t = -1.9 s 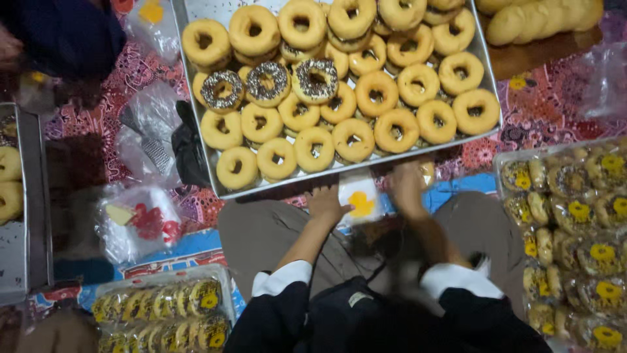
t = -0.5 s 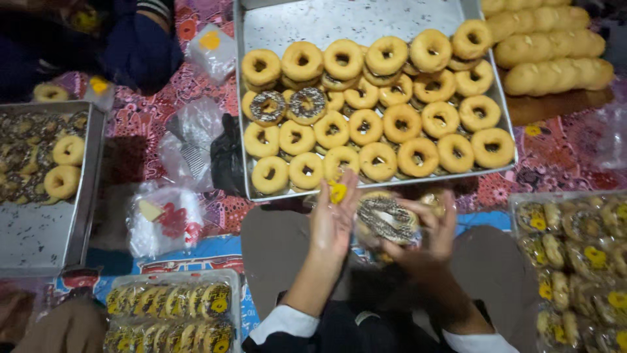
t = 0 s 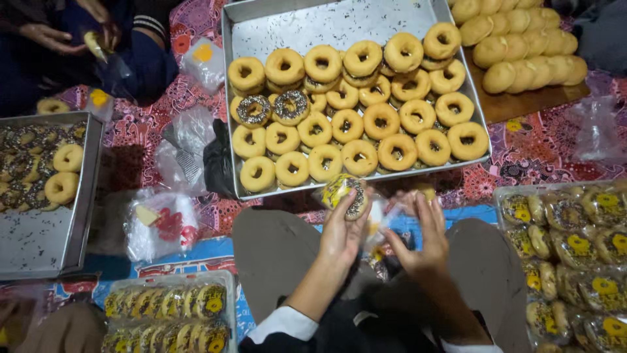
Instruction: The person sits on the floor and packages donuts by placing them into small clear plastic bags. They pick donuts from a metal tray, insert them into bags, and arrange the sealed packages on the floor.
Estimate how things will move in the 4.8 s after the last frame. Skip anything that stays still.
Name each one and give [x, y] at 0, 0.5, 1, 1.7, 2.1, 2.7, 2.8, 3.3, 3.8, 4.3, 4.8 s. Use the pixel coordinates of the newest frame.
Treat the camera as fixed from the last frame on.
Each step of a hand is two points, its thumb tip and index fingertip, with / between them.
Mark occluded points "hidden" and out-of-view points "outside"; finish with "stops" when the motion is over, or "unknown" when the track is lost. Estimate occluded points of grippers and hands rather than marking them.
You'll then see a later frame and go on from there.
chocolate sprinkle donut: [350, 199] [393, 245] [386, 277] [304, 237] [334, 269] hidden hidden hidden hidden hidden hidden
chocolate sprinkle donut: [290, 106] [290, 106] [290, 106] [290, 106] [290, 106] [290, 106] [290, 106] [290, 106] [321, 197] [359, 215] [341, 203]
clear bag with yellow logo: [340, 194] [393, 243] [398, 269] [302, 237] [333, 265] hidden hidden hidden hidden hidden hidden
clear bag with yellow logo: hidden [361, 218] [361, 218] [361, 218] [361, 218] [361, 218] [359, 220] [209, 201] [209, 176] [275, 213] [323, 237]
left hand: [355, 195]/[360, 184] [380, 239]/[386, 228] [378, 275]/[386, 270] [289, 265]/[286, 262] [320, 292]/[315, 273] [356, 233]/[343, 207] [355, 235]/[341, 209] [235, 202]/[252, 193] [252, 176]/[271, 160] [309, 189]/[316, 170] [342, 199]/[348, 189]
right hand: [380, 225]/[406, 188] [409, 227]/[405, 220] [425, 239]/[430, 222] [325, 247]/[323, 249] [349, 249]/[348, 244] [349, 211]/[350, 206] [350, 219]/[359, 221] [290, 181]/[299, 157] [318, 211]/[361, 150] [359, 233]/[407, 184] [370, 237]/[403, 202]

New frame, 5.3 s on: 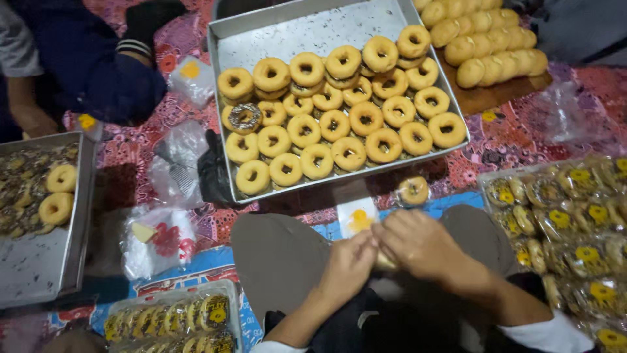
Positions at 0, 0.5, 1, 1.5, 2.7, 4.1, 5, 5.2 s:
chocolate sprinkle donut: [384, 258] [354, 284] [290, 282] [386, 285] [468, 218] [513, 212] hidden hidden
clear bag with yellow logo: [384, 258] [409, 265] [329, 269] [446, 268] [553, 179] [587, 180] hidden hidden
bagged donut: [412, 191] [412, 191] [412, 191] [412, 191] [412, 191] [412, 191] [458, 223] [519, 194]
left hand: [372, 242]/[377, 240] [351, 279]/[364, 276] [297, 242]/[310, 240] [379, 290]/[391, 296] [476, 222]/[466, 202] [447, 222]/[445, 205] [460, 217]/[465, 207] [448, 221]/[453, 212]
right hand: [388, 246]/[380, 231] [360, 303]/[354, 291] [308, 284]/[311, 282] [410, 302]/[406, 257] [513, 242]/[538, 202] [509, 224]/[528, 191] [470, 232]/[492, 190] [511, 203]/[539, 173]

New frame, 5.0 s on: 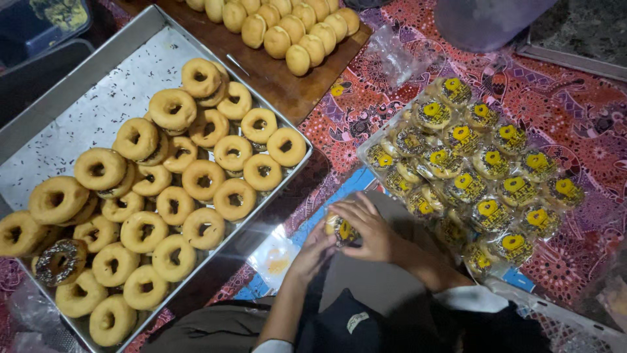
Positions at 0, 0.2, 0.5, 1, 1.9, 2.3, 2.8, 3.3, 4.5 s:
bagged donut: [342, 227] [375, 174] [415, 136] hidden hidden hidden hidden hidden hidden
clear plastic tray of packaged donuts: [469, 171] [469, 171] [469, 171] [450, 172] [472, 173] [471, 172] [488, 165] stops
left hand: [332, 235]/[336, 215] [322, 248]/[327, 229] [277, 267]/[285, 253] [256, 287]/[263, 272] [269, 299]/[267, 281] [253, 297]/[254, 280] [255, 295]/[254, 278] [257, 293]/[258, 275] [257, 289]/[257, 274]
right hand: [343, 249]/[340, 202] [368, 193]/[374, 155] [405, 150]/[415, 121] [348, 182]/[340, 166] [358, 166]/[355, 153] [362, 172]/[351, 157] [380, 174]/[368, 160] [419, 203]/[411, 199] [440, 179]/[443, 178]

